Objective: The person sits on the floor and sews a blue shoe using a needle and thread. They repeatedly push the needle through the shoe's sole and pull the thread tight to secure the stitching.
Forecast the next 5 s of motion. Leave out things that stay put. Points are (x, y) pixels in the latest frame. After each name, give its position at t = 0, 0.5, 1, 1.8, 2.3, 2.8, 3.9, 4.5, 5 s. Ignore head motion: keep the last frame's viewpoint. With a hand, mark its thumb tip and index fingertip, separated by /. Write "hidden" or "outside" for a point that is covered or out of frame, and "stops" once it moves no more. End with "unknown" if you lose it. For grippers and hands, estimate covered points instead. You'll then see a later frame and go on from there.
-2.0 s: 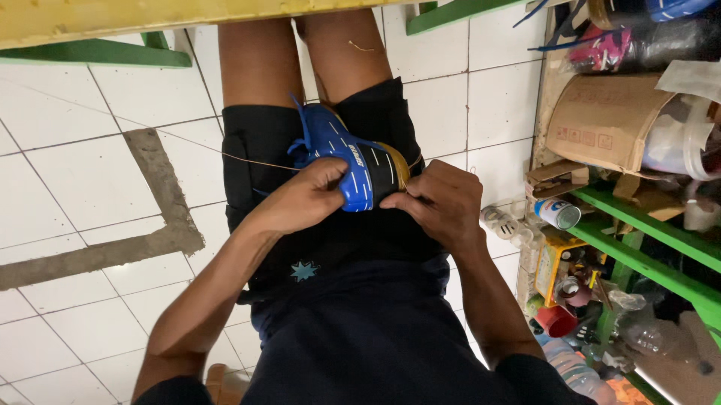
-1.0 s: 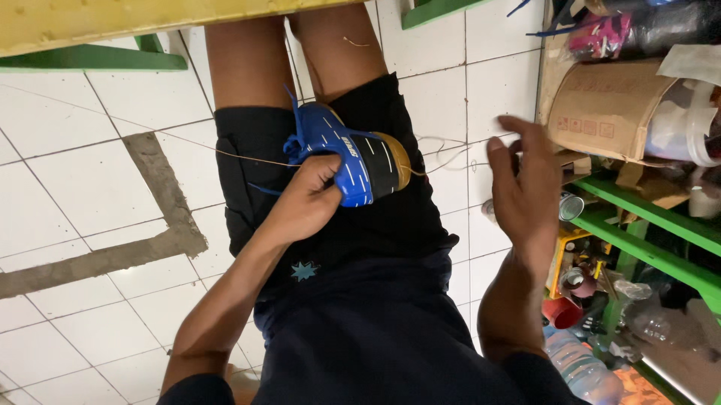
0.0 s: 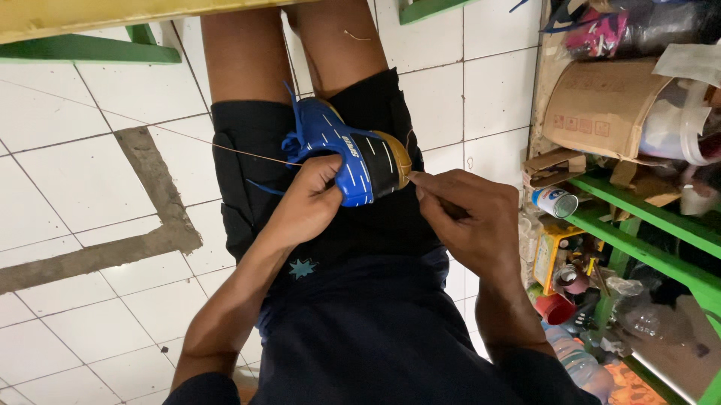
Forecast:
blue shoe with tan sole: (353, 156) (355, 156) (354, 154) (358, 144) (370, 132) (369, 134) (363, 143) (362, 149) (359, 140)
sewing awl needle: (439, 200) (431, 194) (411, 181) (427, 162) hidden hidden (444, 207) (488, 203) (482, 175)
long tan thread: (248, 154) (251, 155) (251, 154) (233, 154) (244, 146) (247, 145) (251, 143) (244, 148) (244, 143)
left hand: (356, 179)/(353, 199) (361, 177)/(361, 199) (358, 182)/(361, 197) (329, 170)/(341, 175) (384, 162)/(395, 167) (378, 164)/(391, 180) (358, 159)/(360, 177) (353, 158)/(352, 186) (342, 150)/(353, 168)
right hand: (417, 184)/(409, 174) (421, 189)/(410, 185) (407, 173)/(414, 178) (443, 161)/(447, 174) (453, 147)/(450, 160) (447, 152)/(445, 162) (446, 174)/(439, 182) (449, 223)/(450, 190) (434, 165)/(433, 157)

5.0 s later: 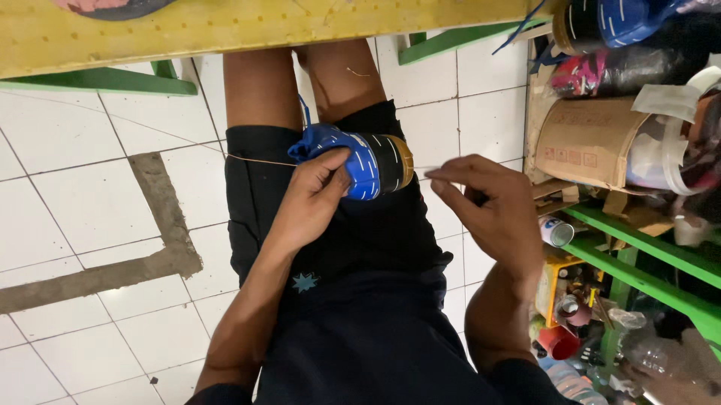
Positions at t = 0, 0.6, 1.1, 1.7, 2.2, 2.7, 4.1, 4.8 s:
blue shoe with tan sole: (360, 161) (354, 160) (346, 163) (342, 164) (343, 164) (340, 162) (350, 158) (348, 158)
sewing awl needle: (471, 191) (434, 167) hidden hidden (411, 178) hidden hidden hidden
long tan thread: (259, 161) (252, 162) (243, 159) (245, 158) (245, 156) (237, 171) (251, 146) (254, 147)
left hand: (346, 169)/(355, 185) (336, 169)/(360, 175) (331, 173)/(350, 183) (319, 170)/(338, 174) (325, 171)/(340, 184) (252, 183)/(262, 219) (337, 180)/(336, 185) (334, 172)/(332, 187)
right hand: (428, 183)/(426, 175) (412, 157)/(406, 143) (455, 158)/(445, 190) (399, 173)/(377, 164) (363, 194)/(387, 159) (362, 186)/(412, 209) (375, 175)/(420, 199) (490, 145)/(491, 117)

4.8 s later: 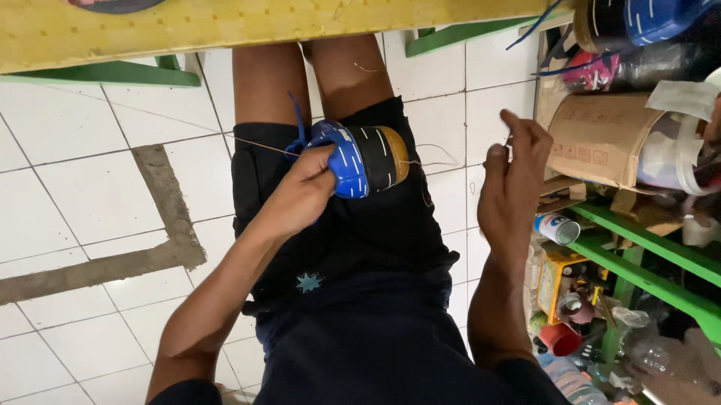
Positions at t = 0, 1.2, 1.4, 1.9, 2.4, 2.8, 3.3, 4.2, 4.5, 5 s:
blue shoe with tan sole: (356, 158) (359, 161) (357, 160) (368, 158) (365, 153) (364, 147) (347, 163) (363, 150) (360, 142) (358, 150)
sewing awl needle: hidden (420, 182) (426, 173) (442, 148) hidden hidden hidden hidden (455, 192) (465, 178)
long tan thread: (259, 145) (261, 154) (259, 153) (237, 162) (231, 172) (238, 146) (241, 150) (251, 142) (254, 141) (253, 150)
left hand: (341, 172)/(339, 188) (356, 186)/(359, 199) (353, 185)/(356, 197) (355, 195)/(363, 183) (366, 177)/(369, 178) (376, 189)/(390, 177) (373, 208)/(376, 198) (395, 181)/(356, 196) (383, 172)/(359, 171) (388, 178)/(359, 156)
right hand: (504, 147)/(506, 117) (416, 183)/(417, 190) (408, 167)/(415, 180) (427, 151)/(429, 152) (466, 137)/(446, 132) (426, 129)/(424, 133) (414, 149)/(406, 153) (547, 114)/(528, 127) (466, 150)/(455, 169) (473, 150)/(458, 164)

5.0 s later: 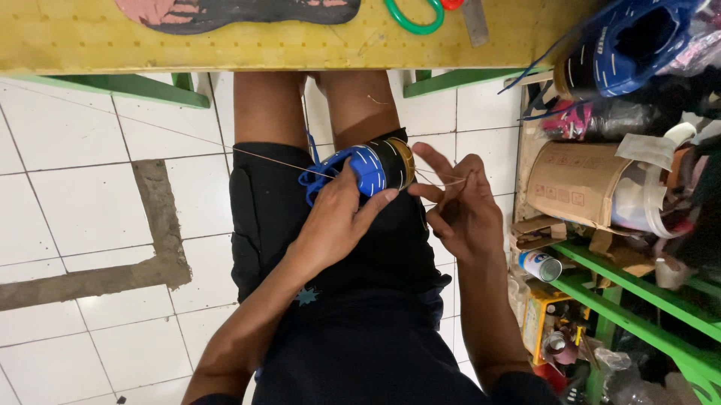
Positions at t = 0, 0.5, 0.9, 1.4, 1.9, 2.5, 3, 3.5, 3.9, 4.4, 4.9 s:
blue shoe with tan sole: (370, 168) (371, 168) (372, 174) (374, 181) (385, 209) (372, 194) (381, 186) (391, 181) (377, 179) stops
sewing awl needle: (464, 198) (473, 185) (481, 174) (444, 183) (452, 210) (453, 200) (453, 190) hidden hidden hidden hidden
long tan thread: (276, 161) (273, 162) (272, 170) (273, 174) (277, 183) (270, 175) (318, 223) (294, 156) (270, 169) (288, 152) (289, 154)
left hand: (395, 193)/(368, 174) (392, 192)/(363, 176) (393, 195)/(363, 177) (390, 204)/(370, 186) (375, 220)/(379, 228) (344, 197)/(361, 210) (294, 223)/(295, 245) (380, 185)/(386, 184) (337, 201)/(338, 218) (353, 193)/(348, 206) (371, 198)/(349, 210)
right hand: (471, 173)/(458, 184) (477, 181)/(468, 195) (451, 159)/(445, 149) (416, 182)/(410, 163) (451, 236)/(456, 237) (470, 225)/(482, 185) (400, 209)/(418, 153) (400, 205)/(428, 214) (397, 200)/(426, 183) (390, 199)/(417, 203) (392, 204)/(422, 200)

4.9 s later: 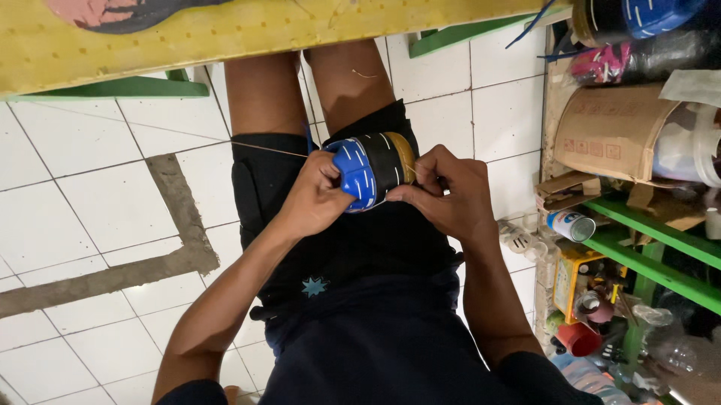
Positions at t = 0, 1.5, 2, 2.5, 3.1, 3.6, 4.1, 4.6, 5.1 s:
blue shoe with tan sole: (366, 170) (372, 175) (370, 167) (373, 161) stops
sewing awl needle: hidden (432, 187) (442, 164) hidden hidden (461, 145) (445, 185) (490, 185) (509, 186)
long tan thread: (270, 150) (269, 162) (243, 166) (261, 147) (260, 151) (254, 144) (249, 144) (252, 144) (252, 154)
left hand: (365, 186)/(343, 202) (375, 188)/(363, 209) (347, 174)/(351, 176) (365, 175)/(374, 175) (361, 176)/(362, 192) (366, 165)/(347, 188) (360, 167)/(370, 172) (359, 172)/(372, 171) (354, 173)/(367, 170)
right hand: (388, 192)/(421, 184) (424, 189)/(422, 188) (423, 161)/(427, 168) (438, 160)/(429, 166) (426, 143)/(421, 149) (492, 136)/(473, 149) (450, 143)/(440, 157) (458, 187)/(452, 183) (456, 185)/(458, 189)

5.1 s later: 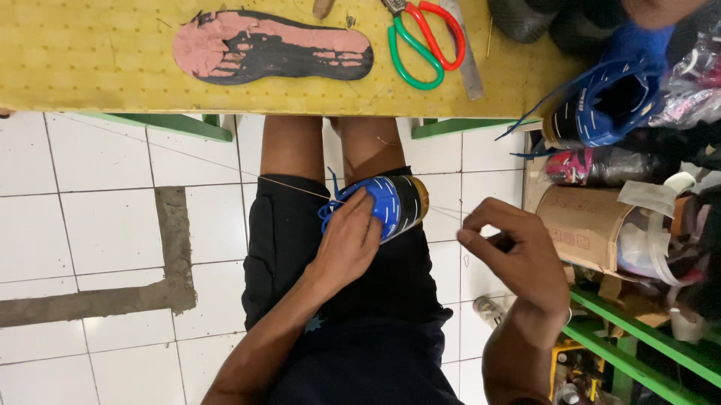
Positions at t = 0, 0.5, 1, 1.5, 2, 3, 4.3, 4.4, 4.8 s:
blue shoe with tan sole: (385, 206) (375, 201) (367, 197) (356, 195) (357, 192) (356, 201) (363, 208) (367, 209) (369, 205)
sewing awl needle: (498, 240) (440, 202) hidden hidden hidden hidden (427, 226) (423, 224) (416, 201)
long tan thread: (293, 188) (291, 186) (293, 183) (285, 183) (231, 184) (284, 186) (284, 201) (286, 203) (284, 187)
left hand: (370, 217)/(381, 217) (361, 214)/(375, 208) (355, 202)/(369, 207) (338, 201)/(340, 222) (278, 195)/(304, 215) (340, 211)/(343, 213) (362, 222)/(363, 230) (365, 229)/(368, 233) (365, 216)/(369, 219)
right hand: (456, 234)/(457, 238) (421, 188)/(415, 180) (456, 282)/(457, 267) (382, 187)/(405, 201) (383, 180)/(417, 218) (365, 211)/(411, 225) (409, 210)/(399, 207) (410, 214)/(405, 212) (403, 198)/(413, 209)

